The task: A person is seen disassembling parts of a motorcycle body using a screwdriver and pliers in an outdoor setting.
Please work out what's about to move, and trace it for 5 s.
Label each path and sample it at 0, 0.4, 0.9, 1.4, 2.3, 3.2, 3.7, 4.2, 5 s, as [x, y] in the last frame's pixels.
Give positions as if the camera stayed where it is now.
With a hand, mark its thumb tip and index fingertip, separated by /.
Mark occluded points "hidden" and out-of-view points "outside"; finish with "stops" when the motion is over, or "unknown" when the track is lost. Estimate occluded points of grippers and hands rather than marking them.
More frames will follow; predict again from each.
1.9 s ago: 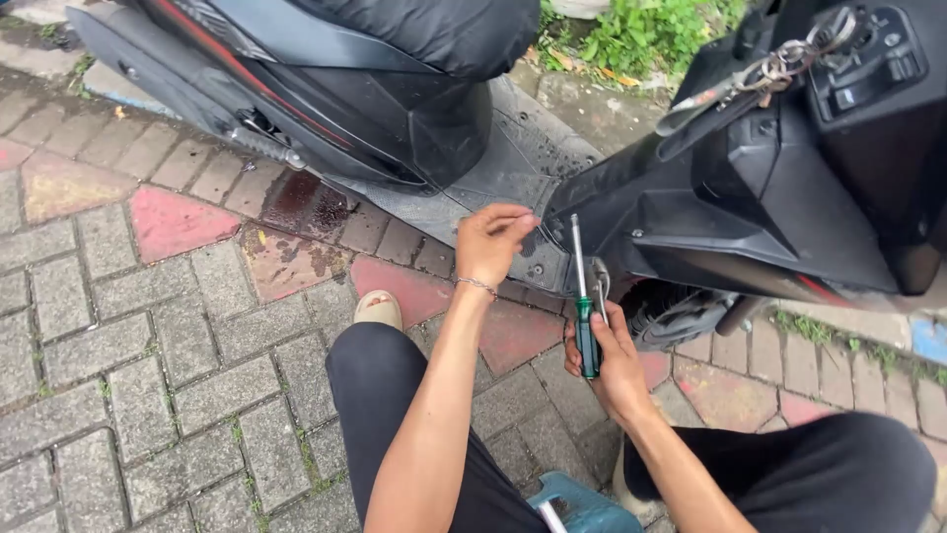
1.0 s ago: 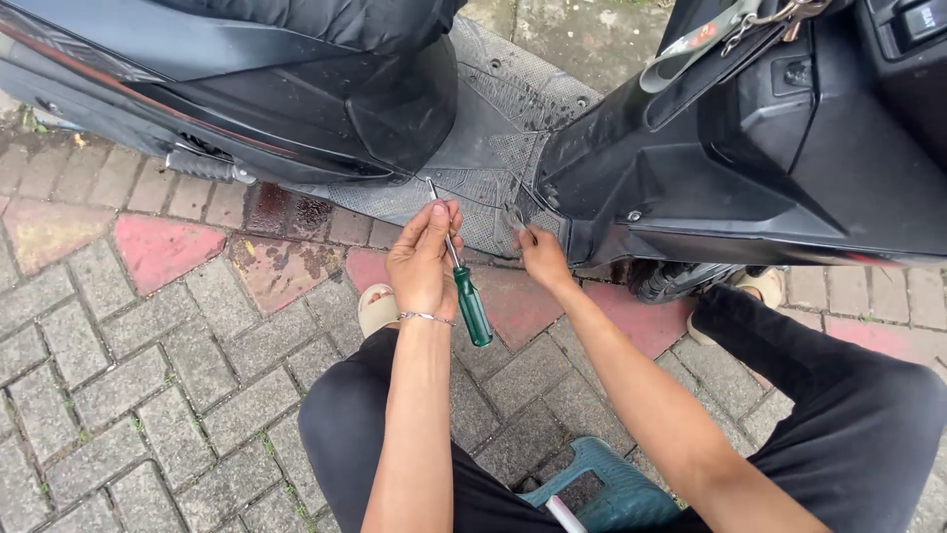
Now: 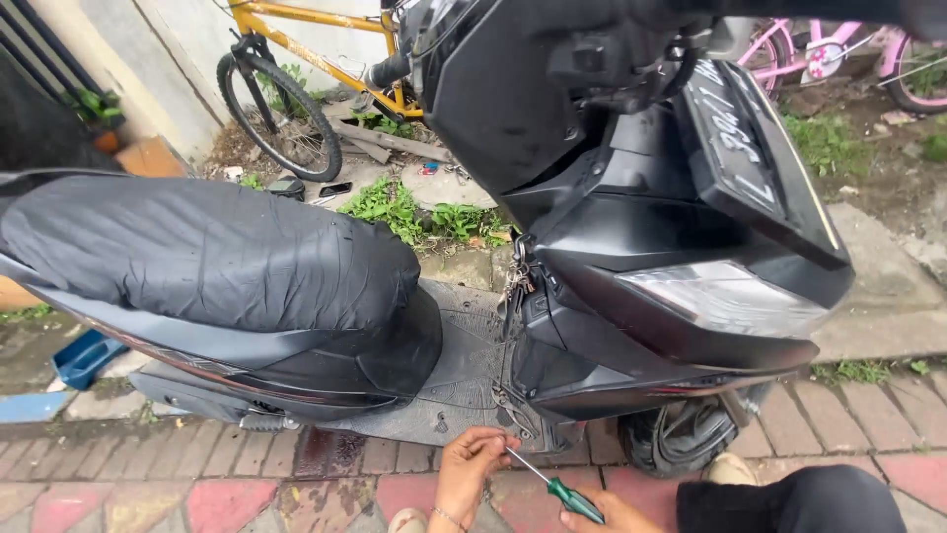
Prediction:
green-handled screwdriver: [555, 486] [555, 452] [549, 452] [552, 451] [558, 459] [560, 478] [526, 461] [581, 496] [684, 178]
small metal screw: hidden hidden [480, 415] [484, 416] [490, 429] [507, 419] [511, 418] [518, 416] [596, 121]
left hand: [503, 441]/[502, 436] [474, 410]/[476, 406] [476, 417]/[470, 405] [481, 417]/[478, 406] [489, 424]/[489, 418] [502, 423]/[509, 412] [511, 443]/[518, 436] [510, 422]/[522, 405] [572, 142]/[600, 111]
right hand: [558, 511]/[561, 515] [564, 472]/[550, 448] [560, 467]/[561, 470] [569, 478]/[572, 476] [574, 479]/[575, 462] unknown

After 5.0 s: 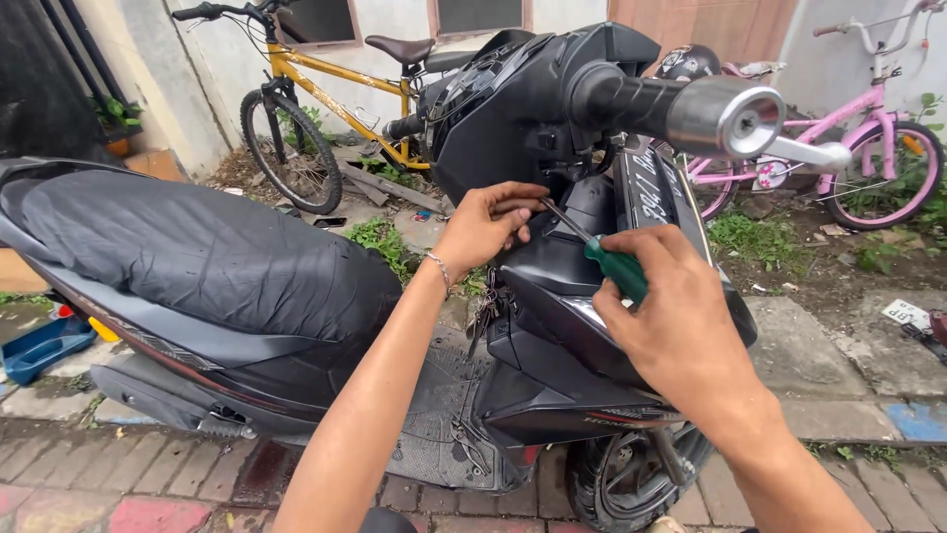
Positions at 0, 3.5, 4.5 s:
green-handled screwdriver: [596, 247] [570, 225] [566, 230]
left hand: [526, 212]/[548, 194] [389, 373]/[391, 363] [578, 251]/[612, 247]
right hand: [609, 282]/[605, 245] [577, 256]/[589, 207] [584, 215]/[614, 218]

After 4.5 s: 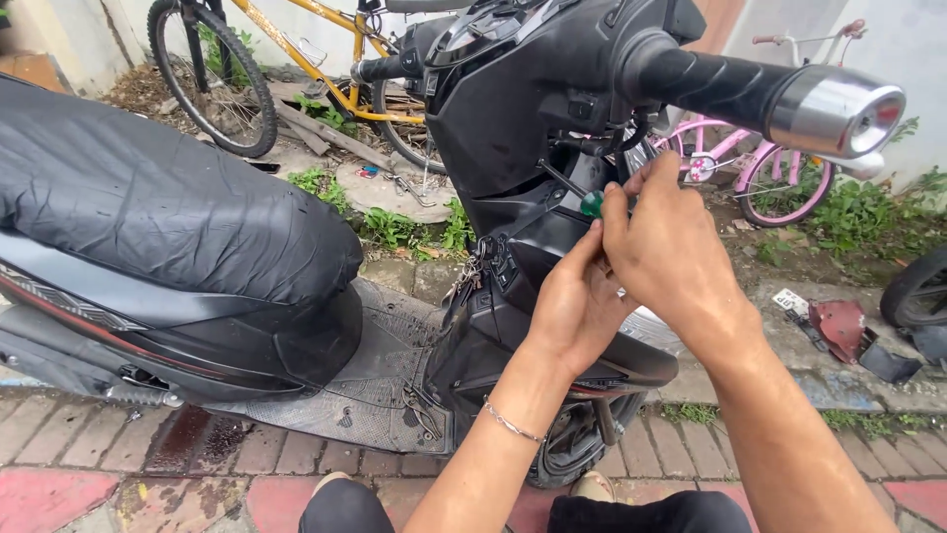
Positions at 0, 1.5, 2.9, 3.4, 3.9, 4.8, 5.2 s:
left hand: [600, 223]/[634, 223] [488, 144]/[487, 128] [446, 160]/[446, 157] [447, 141]/[455, 131] [440, 140]/[443, 131] [446, 140]/[451, 131] [445, 141]/[454, 132]
right hand: [614, 188]/[638, 195] [604, 247]/[633, 227] [580, 236]/[597, 208] [599, 219]/[608, 204] [597, 233]/[617, 208] [593, 219]/[605, 190] [590, 229]/[619, 202]

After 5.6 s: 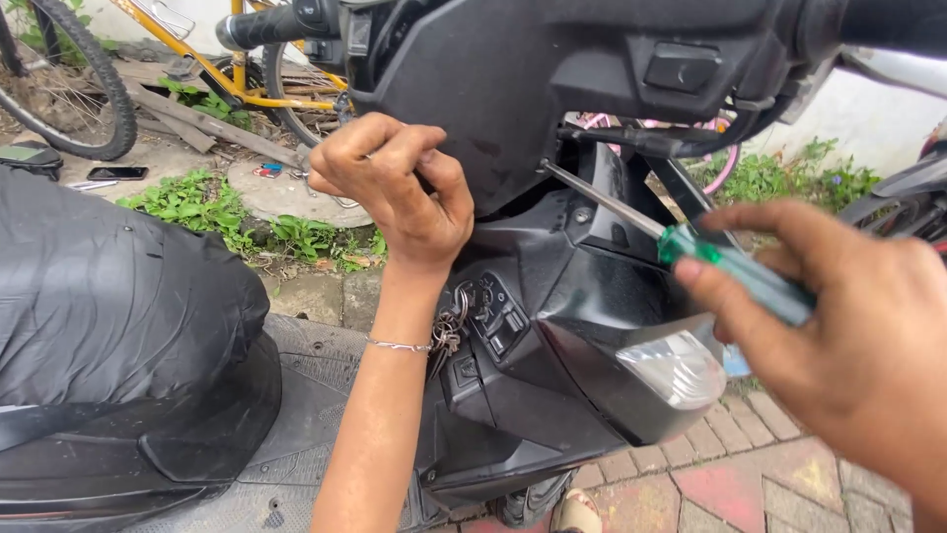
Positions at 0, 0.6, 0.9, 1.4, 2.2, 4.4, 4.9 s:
green-handled screwdriver: [673, 243] [779, 275] [859, 290] [705, 238] [682, 246] hidden [727, 493]
small metal screw: [545, 164] [550, 166] [562, 172] [548, 168] [562, 167] hidden [530, 164]
left hand: [408, 153]/[432, 136] [759, 340]/[780, 268] [840, 309]/[867, 263] [437, 206]/[430, 186] [377, 141]/[368, 140] [638, 165]/[626, 178] [424, 463]/[425, 460]
right hand: [688, 258]/[710, 222] [805, 277]/[833, 261] [870, 297]/[858, 254] [736, 305]/[801, 279] [728, 274]/[713, 250] unknown

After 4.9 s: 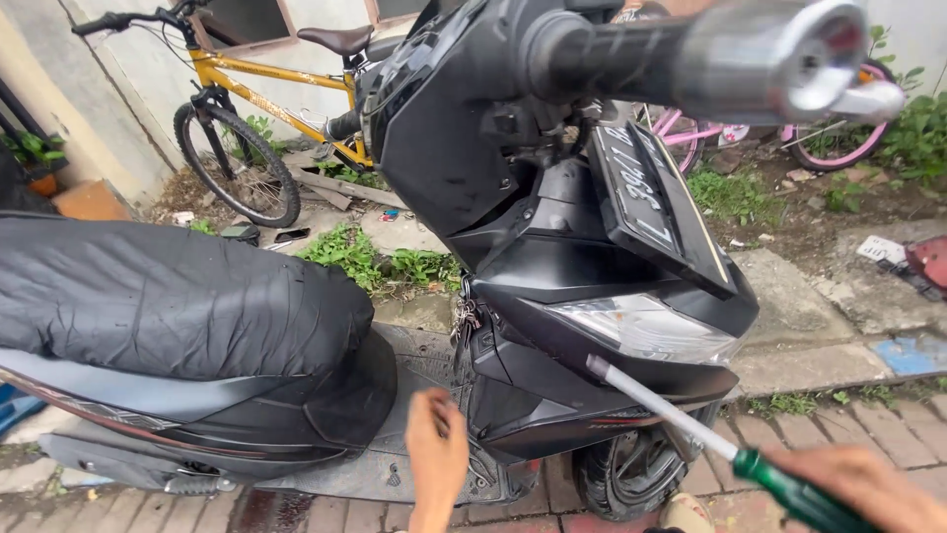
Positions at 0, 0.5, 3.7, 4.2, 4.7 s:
green-handled screwdriver: [743, 460] [556, 242] [521, 217] [516, 219] [525, 235]
left hand: [443, 410]/[445, 410] [477, 501]/[469, 500] unknown
right hand: outside/[760, 451] [596, 274]/[601, 226] [533, 230]/[537, 202] [514, 226]/[559, 220] [524, 242]/[570, 261]

